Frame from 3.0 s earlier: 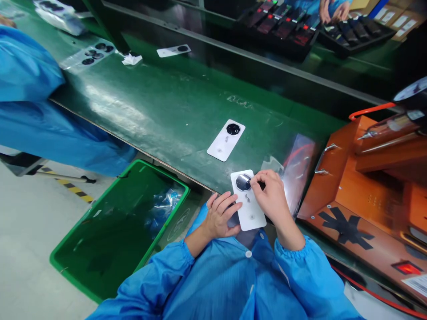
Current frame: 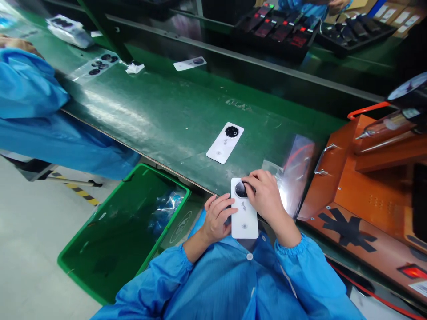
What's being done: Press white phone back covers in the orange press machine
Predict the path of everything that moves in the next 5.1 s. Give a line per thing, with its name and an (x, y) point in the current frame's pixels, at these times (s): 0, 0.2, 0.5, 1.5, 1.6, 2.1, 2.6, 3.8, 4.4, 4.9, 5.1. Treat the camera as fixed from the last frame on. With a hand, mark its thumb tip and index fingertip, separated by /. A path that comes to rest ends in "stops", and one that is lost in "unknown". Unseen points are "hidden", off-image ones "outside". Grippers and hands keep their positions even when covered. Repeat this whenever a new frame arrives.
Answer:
left hand: (234, 219)/(235, 211) (233, 219)/(236, 211) (220, 210)/(229, 202) (242, 180)/(242, 184) (242, 181)/(242, 184) (240, 182)/(241, 186) (238, 183)/(240, 187) (240, 205)/(241, 173) stops
right hand: (247, 182)/(242, 181) (247, 182)/(242, 181) (257, 206)/(255, 202) (252, 216)/(251, 215) (253, 216)/(251, 215) (251, 212)/(252, 211) (253, 195)/(255, 189) (251, 186)/(253, 192) (254, 184)/(253, 187) stops

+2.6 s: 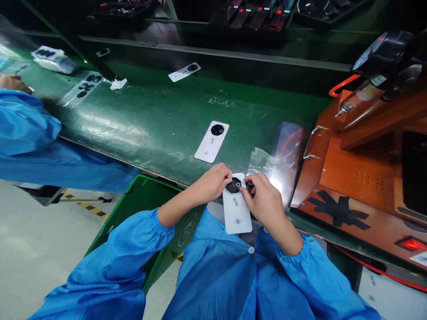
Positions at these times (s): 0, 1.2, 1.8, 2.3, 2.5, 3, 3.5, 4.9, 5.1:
white phone back cover: (236, 204) (235, 201) (235, 201) (235, 201) (235, 201) (235, 201) (235, 201) (418, 283) outside
left hand: (227, 179)/(229, 183) (232, 201)/(229, 169) (232, 200)/(229, 169) (232, 200)/(229, 169) (232, 200)/(229, 169) (232, 200)/(229, 168) (232, 201)/(229, 169) outside outside
right hand: (244, 188)/(245, 183) (241, 181)/(243, 186) (245, 178)/(244, 181) (244, 179)/(243, 182) (243, 178)/(243, 182) (242, 179)/(243, 185) (243, 178)/(243, 183) outside outside

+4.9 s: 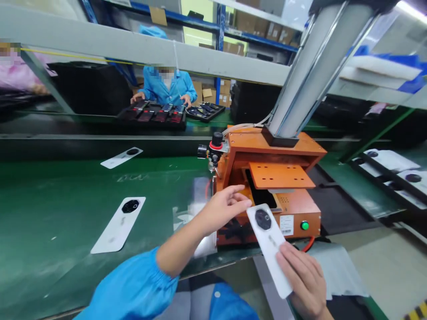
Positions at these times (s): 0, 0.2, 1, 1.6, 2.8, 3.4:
white phone back cover: (270, 247) (283, 236) (274, 195) (258, 185) (263, 196) (263, 196)
white phone back cover: hidden hidden (255, 251) (246, 278) hidden (258, 271)
left hand: (251, 203)/(247, 190) (273, 195)/(270, 185) (248, 248)/(251, 253) (231, 291)/(229, 306) (233, 268)/(232, 276) (242, 278)/(243, 280)
right hand: (290, 269)/(276, 258) (297, 259)/(288, 245) (287, 204)/(277, 194) (274, 197)/(263, 187) (303, 231)/(302, 220) (294, 272)/(298, 253)

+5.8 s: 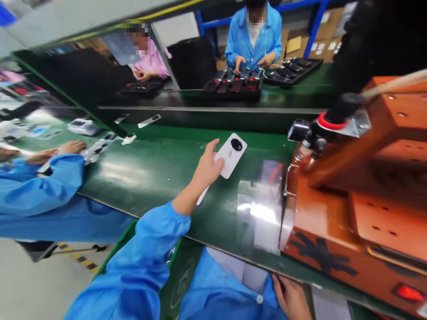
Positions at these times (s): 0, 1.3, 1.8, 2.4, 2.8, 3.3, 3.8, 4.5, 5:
white phone back cover: (230, 156) (214, 196) (214, 196) (214, 196) (214, 196) (214, 196) (214, 196) (214, 196) (228, 223)
clear plastic film: hidden (227, 313) (213, 294) (213, 274) (214, 280) (214, 283) (127, 276) hidden hidden
left hand: (221, 159)/(218, 140) outside (217, 266)/(214, 245) (210, 264)/(212, 254) (210, 267)/(210, 269) (211, 272)/(212, 272) (107, 256)/(109, 261) (226, 233)/(218, 206) (235, 266)/(230, 235)
right hand: (274, 278)/(272, 272) (227, 276)/(225, 276) (215, 318)/(211, 302) (220, 275)/(219, 268) (221, 271)/(216, 259) (221, 272)/(215, 269) (222, 266)/(216, 266) (233, 206)/(235, 206) (232, 200)/(233, 204)

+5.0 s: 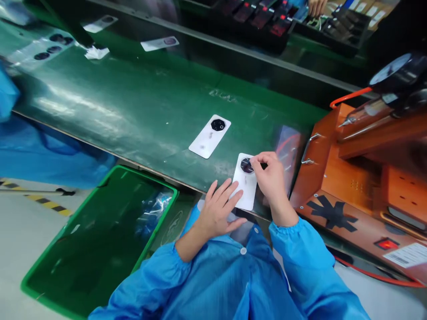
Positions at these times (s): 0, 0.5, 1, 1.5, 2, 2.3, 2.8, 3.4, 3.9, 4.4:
white phone back cover: hidden hidden hidden hidden hidden hidden hidden hidden outside (337, 276)
white phone back cover: (244, 181) (248, 183) (248, 184) (247, 184) (247, 185) (249, 187) (400, 259) outside outside (426, 190)
left hand: (245, 219)/(244, 192) (246, 212)/(252, 197) (247, 213)/(252, 198) (247, 212)/(251, 198) (248, 212)/(252, 198) (234, 215)/(241, 204) (335, 227)/(324, 205) outside outside (319, 273)/(309, 279)
right hand: (254, 159)/(252, 164) (249, 160)/(248, 167) (248, 160)/(246, 164) (248, 160)/(246, 164) (248, 160)/(245, 163) (248, 203)/(249, 185) (415, 303)/(394, 271) (426, 282)/outside outside outside/(422, 200)

